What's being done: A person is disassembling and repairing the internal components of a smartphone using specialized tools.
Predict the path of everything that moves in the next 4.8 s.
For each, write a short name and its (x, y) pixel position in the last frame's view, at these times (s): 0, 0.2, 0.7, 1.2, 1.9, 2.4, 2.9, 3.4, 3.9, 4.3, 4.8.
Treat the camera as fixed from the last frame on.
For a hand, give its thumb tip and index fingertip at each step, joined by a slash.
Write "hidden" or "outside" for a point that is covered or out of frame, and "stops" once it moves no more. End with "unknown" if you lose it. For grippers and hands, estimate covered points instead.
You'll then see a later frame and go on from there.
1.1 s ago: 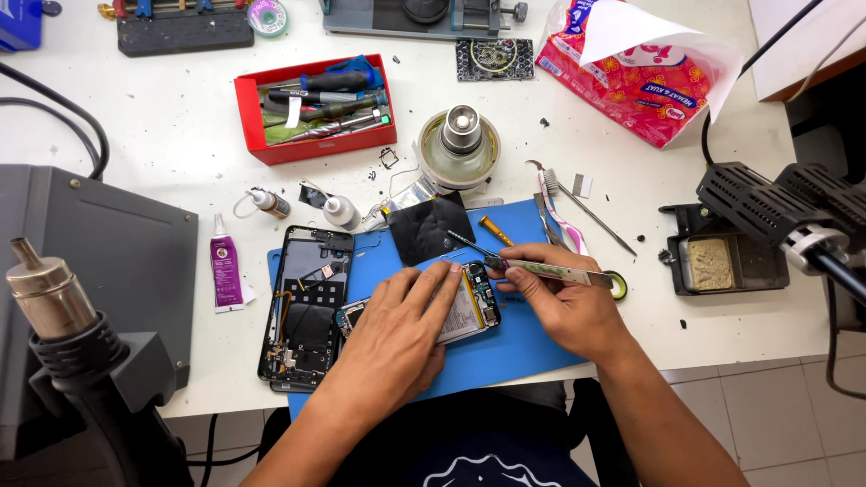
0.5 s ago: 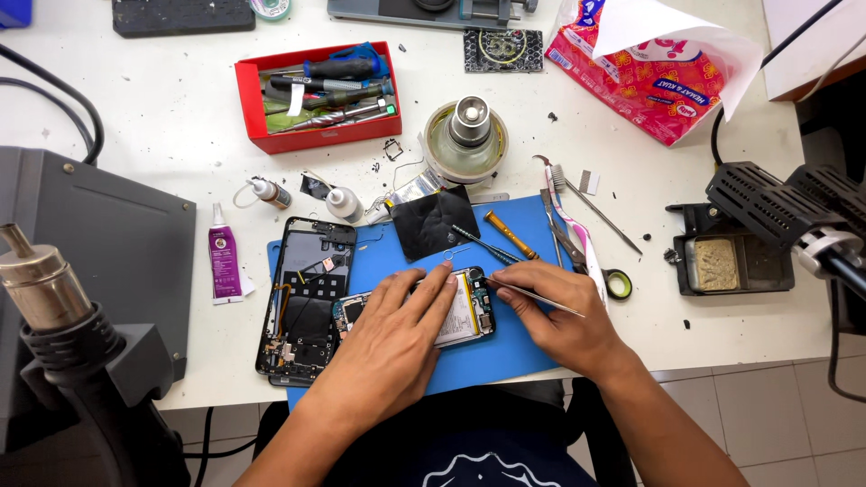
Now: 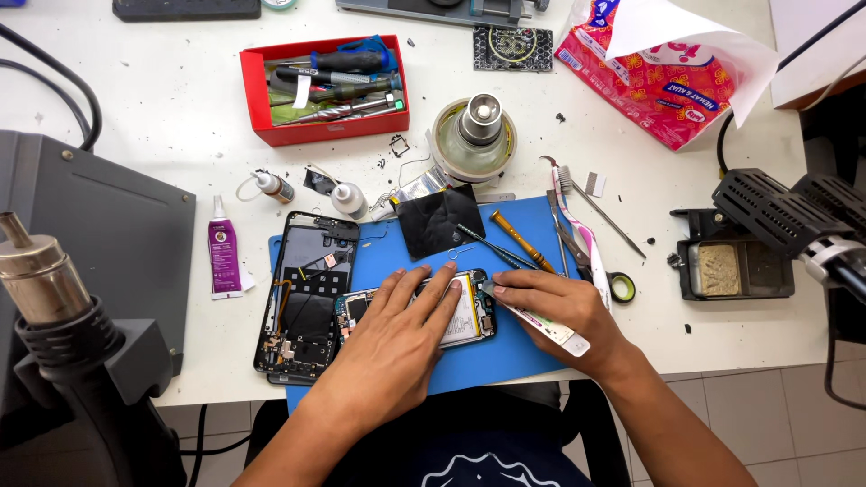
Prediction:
metal tweezers with patterned handle: (547, 326) (547, 326) (545, 322) (540, 320) (541, 308) (525, 344) (531, 277) (527, 233) (528, 229) (535, 233) (533, 251)
left hand: (428, 347)/(458, 288) (424, 348)/(459, 287) (419, 361)/(459, 285) (419, 365)/(461, 285) (426, 352)/(457, 285) (428, 353)/(454, 293) (428, 353)/(454, 292) (428, 353)/(456, 291) (425, 354)/(461, 297) (420, 353)/(465, 297) (414, 352)/(463, 296)
right hand: (512, 309)/(497, 294) (518, 305)/(493, 292) (512, 302)/(493, 291) (504, 299)/(492, 287) (505, 288)/(487, 283) (489, 300)/(480, 298) (496, 274)/(486, 278) (491, 263)/(488, 265) (497, 270)/(492, 267) (502, 271)/(498, 268) (497, 283)/(493, 277)

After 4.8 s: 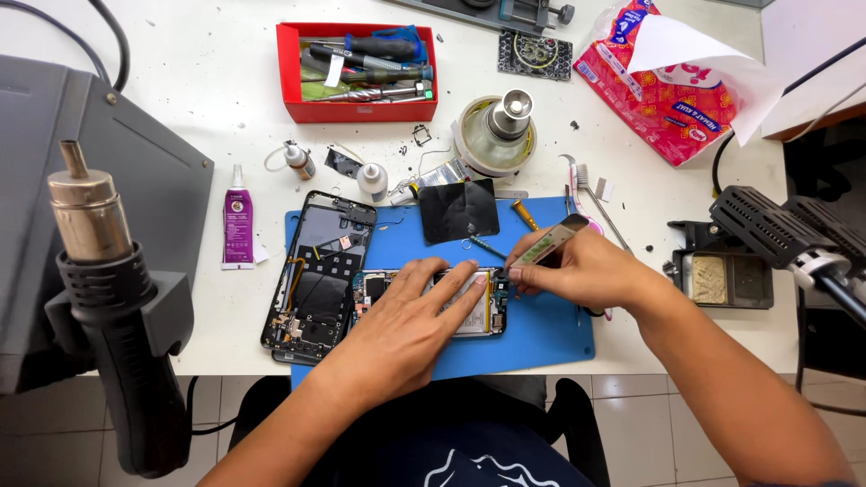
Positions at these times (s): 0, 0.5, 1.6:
metal tweezers with patterned handle: (547, 245) (559, 248) (550, 296)
right hand: (511, 274)/(505, 268) (518, 283)/(515, 275) (506, 291)/(496, 262)

